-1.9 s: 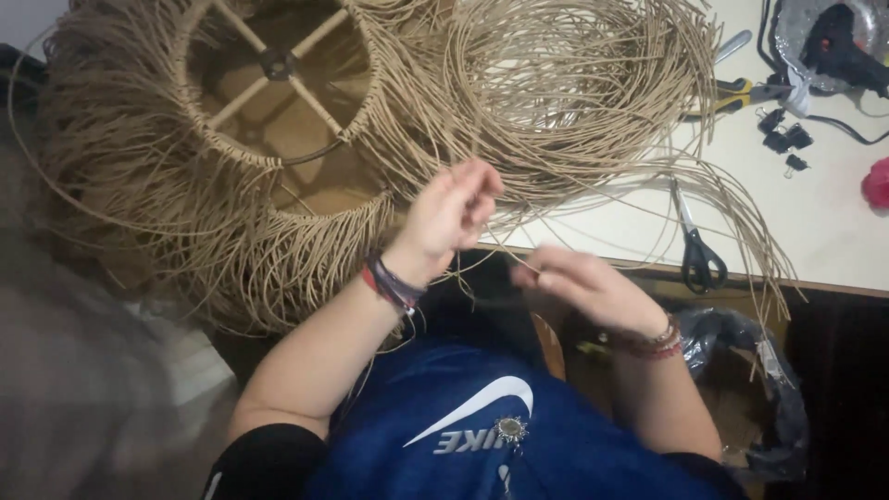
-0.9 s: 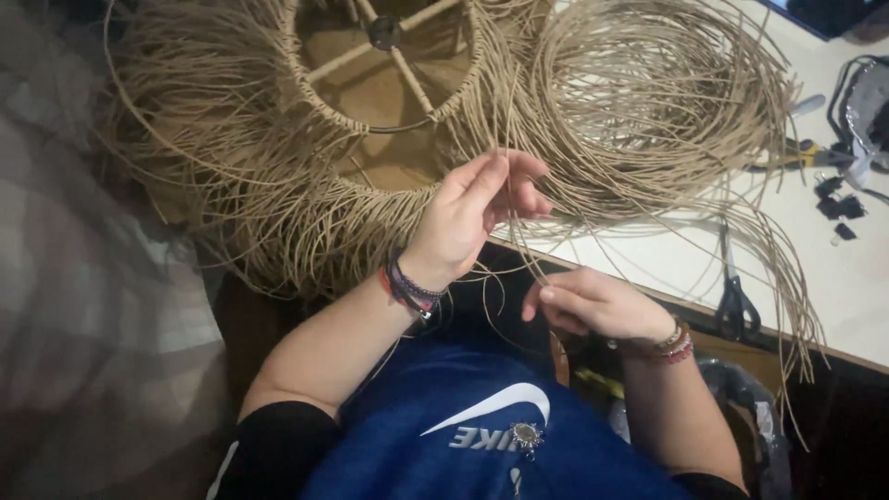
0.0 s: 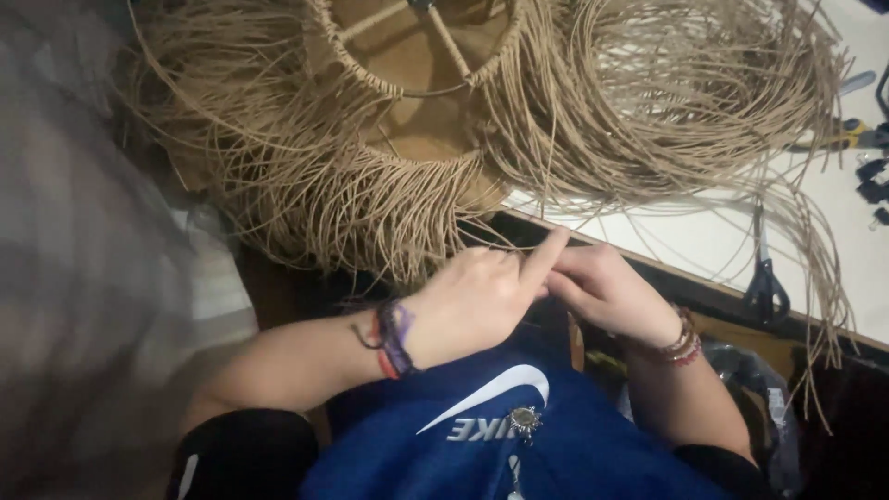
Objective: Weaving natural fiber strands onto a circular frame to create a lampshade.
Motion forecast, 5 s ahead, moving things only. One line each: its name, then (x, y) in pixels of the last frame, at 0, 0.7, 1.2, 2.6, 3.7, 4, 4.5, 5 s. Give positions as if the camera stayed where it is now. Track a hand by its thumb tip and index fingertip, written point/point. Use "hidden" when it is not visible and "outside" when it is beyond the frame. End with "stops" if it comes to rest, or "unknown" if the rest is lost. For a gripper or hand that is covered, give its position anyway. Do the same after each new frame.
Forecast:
tan fiber strand: (539, 278) (511, 241) (491, 218) (472, 106) (457, 152) (420, 151) (408, 82) (415, 56)
left hand: (545, 287)/(562, 226) (493, 250)/(499, 232) (411, 197)/(436, 189) (458, 176)/(451, 175) (450, 134)/(438, 133) (340, 119)/(299, 112) (373, 27)/(371, 93) outside
right hand: (543, 277)/(542, 295) (515, 243)/(516, 244) (554, 235)/(555, 244) (487, 127)/(468, 121) (469, 135)/(464, 144) (464, 129)/(455, 135) (453, 134)/(443, 134) (449, 154)/(453, 165)

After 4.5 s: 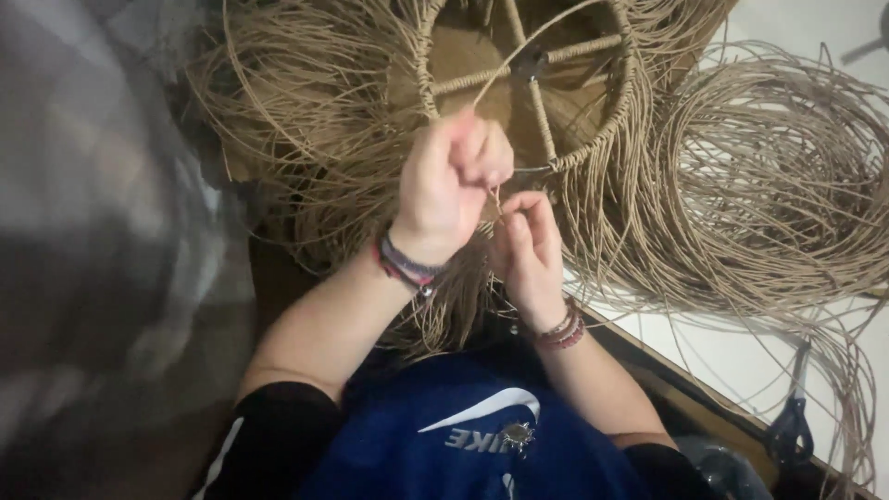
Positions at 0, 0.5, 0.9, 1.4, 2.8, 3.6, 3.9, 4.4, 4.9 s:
tan fiber strand: (486, 160) (498, 130) (439, 169) (471, 249) hidden hidden hidden hidden hidden
tan fiber strand: hidden hidden hidden hidden hidden (683, 338) (669, 312) (733, 332) (654, 354)
left hand: (470, 110)/(449, 170) outside/(443, 39) (421, 187)/(441, 260) (455, 218)/(425, 250) (733, 305)/(720, 288) (684, 304)/(675, 304) (690, 256)/(685, 253) (698, 316)/(719, 270) (659, 276)/(659, 303)
right hand: (515, 215)/(503, 208) (503, 227)/(504, 237) (474, 265)/(471, 260) (485, 168)/(482, 148) (701, 356)/(699, 345) (750, 362)/(702, 356) (711, 350)/(681, 353) (794, 356)/(754, 341) (678, 399)/(650, 388)

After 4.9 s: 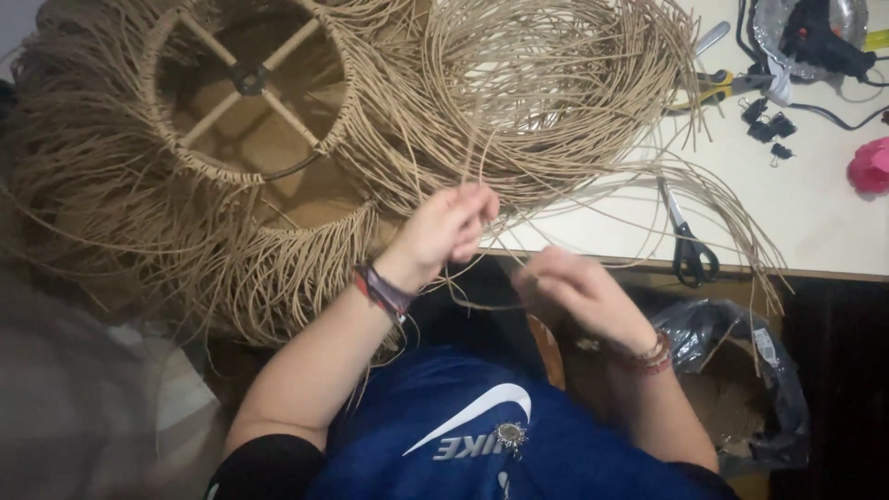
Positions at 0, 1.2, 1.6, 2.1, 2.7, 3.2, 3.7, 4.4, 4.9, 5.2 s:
tan fiber strand: (508, 253) (419, 268) (377, 282) (377, 283) (410, 313) (383, 307) (342, 279) (340, 263) (325, 210) (317, 188)
left hand: (481, 187)/(498, 209) (404, 245)/(427, 251) (313, 238)/(348, 234) (359, 264)/(381, 284) (396, 317)/(394, 268) (387, 349)/(368, 270) (232, 291)/(240, 291) (227, 290)/(230, 297) (323, 252)/(318, 225) (324, 192)/(314, 185)
right hand: (537, 279)/(517, 283) (443, 266)/(427, 280) (411, 280)/(407, 294) (391, 275)/(392, 294) (409, 304)/(413, 311) (398, 312)/(401, 306) (455, 262)/(450, 270) (466, 259)/(474, 254) (305, 135)/(296, 129) (294, 155)/(285, 142)

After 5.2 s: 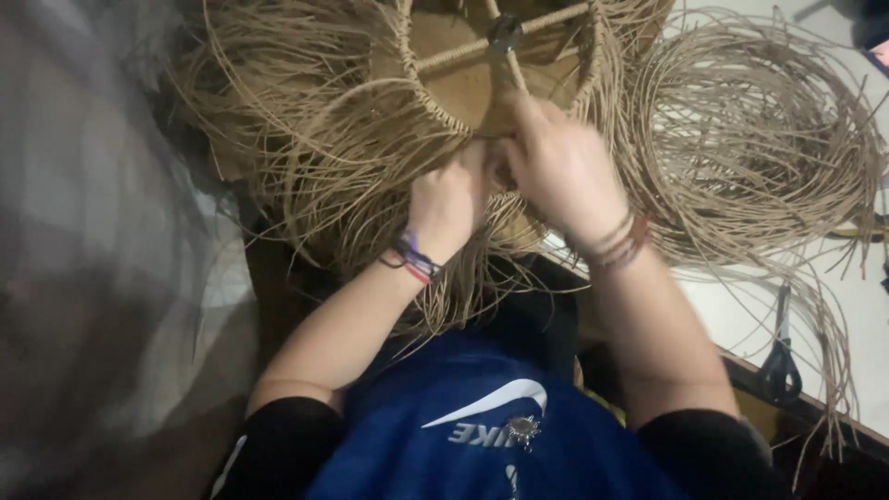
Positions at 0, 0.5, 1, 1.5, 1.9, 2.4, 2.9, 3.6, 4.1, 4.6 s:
tan fiber strand: (497, 160) (530, 168) (515, 169) (472, 189) (434, 173) (484, 112) (487, 111) (450, 182) (345, 254) hidden
left hand: (492, 164)/(482, 153) (524, 157)/(533, 162) (513, 117)/(522, 111) (455, 176)/(397, 166) (463, 192)/(471, 152) outside/(428, 66) outside/(425, 31) (445, 185)/(429, 227) (368, 222)/(337, 228) (604, 240)/(603, 232)
right hand: (510, 123)/(505, 106) (510, 199)/(517, 195) (525, 181)/(519, 171) (529, 178)/(515, 193) (507, 181)/(493, 186) (499, 170)/(498, 177) (493, 197)/(497, 209) (483, 150)/(474, 122) (468, 140)/(465, 107) (593, 277)/(591, 261)

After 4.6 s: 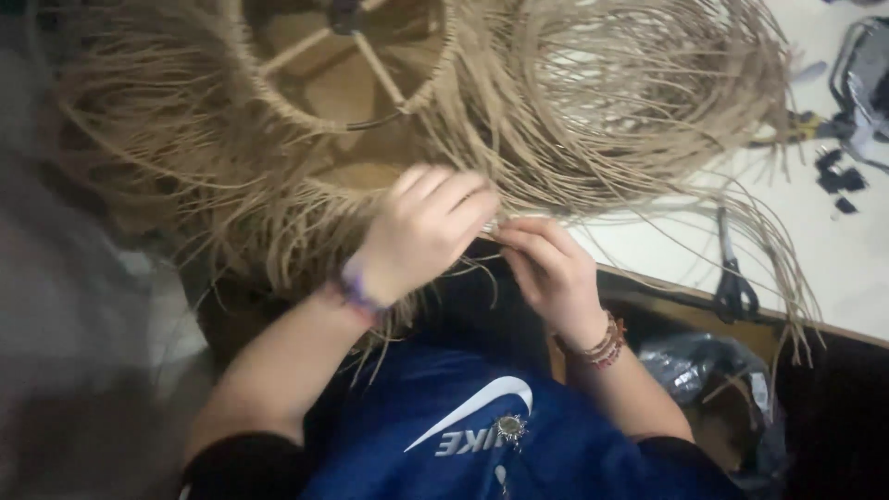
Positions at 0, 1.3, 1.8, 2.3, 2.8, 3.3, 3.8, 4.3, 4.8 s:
tan fiber strand: hidden (540, 271) (554, 256) (486, 273) (432, 295) (419, 289) (419, 274) (416, 271) (445, 299)
left hand: (495, 209)/(494, 201) (542, 203)/(558, 182) (541, 300)/(549, 281) (444, 175)/(488, 178) (402, 213)/(440, 227) (428, 253)/(456, 274) (399, 238)/(426, 212) (390, 227)/(429, 229) (418, 298)/(429, 260)
right hand: (504, 248)/(495, 234) (524, 307)/(533, 339) (583, 163)/(548, 161) (490, 314)/(507, 348) (471, 214)/(456, 190) (406, 221)/(405, 216) (430, 261)/(424, 276) (430, 282)/(414, 296) (443, 285)/(445, 290)

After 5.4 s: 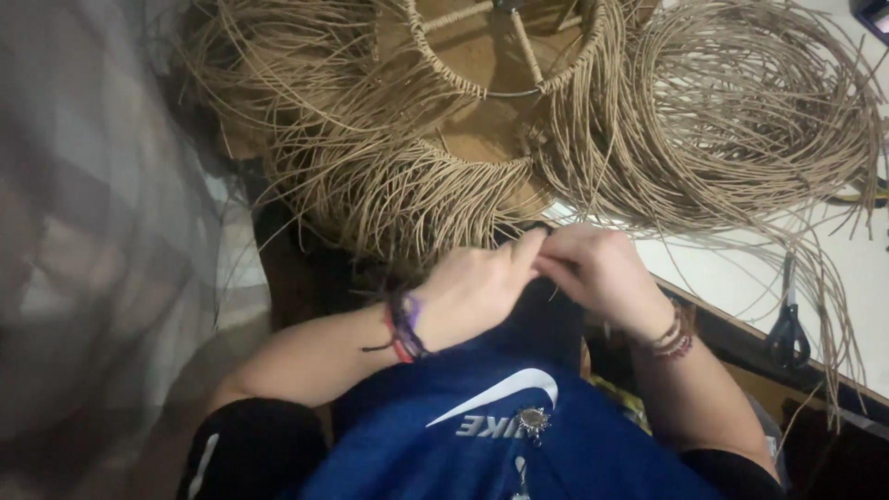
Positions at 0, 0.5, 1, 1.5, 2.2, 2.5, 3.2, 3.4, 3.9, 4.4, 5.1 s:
tan fiber strand: (539, 260) (500, 223) (493, 210) (528, 142) (524, 125) (528, 108) (470, 162) (427, 170) (496, 75) (491, 70) (477, 155)
left hand: (538, 268)/(536, 231) (393, 179)/(415, 202) (379, 171)/(396, 194) (515, 179)/(521, 150) (529, 166)/(529, 169) (537, 92)/(526, 83) (419, 117)/(379, 105) (456, 156)/(469, 127) outside/(452, 25) outside (473, 166)/(444, 191)
right hand: (532, 264)/(538, 267) (592, 265)/(579, 271) (590, 250)/(599, 253) (544, 91)/(540, 70) (528, 175)/(517, 156) (533, 133)/(535, 116) (519, 147)/(506, 159) (507, 148)/(496, 153) (511, 141)/(507, 145) (502, 158)/(500, 166) (490, 108)/(481, 83)

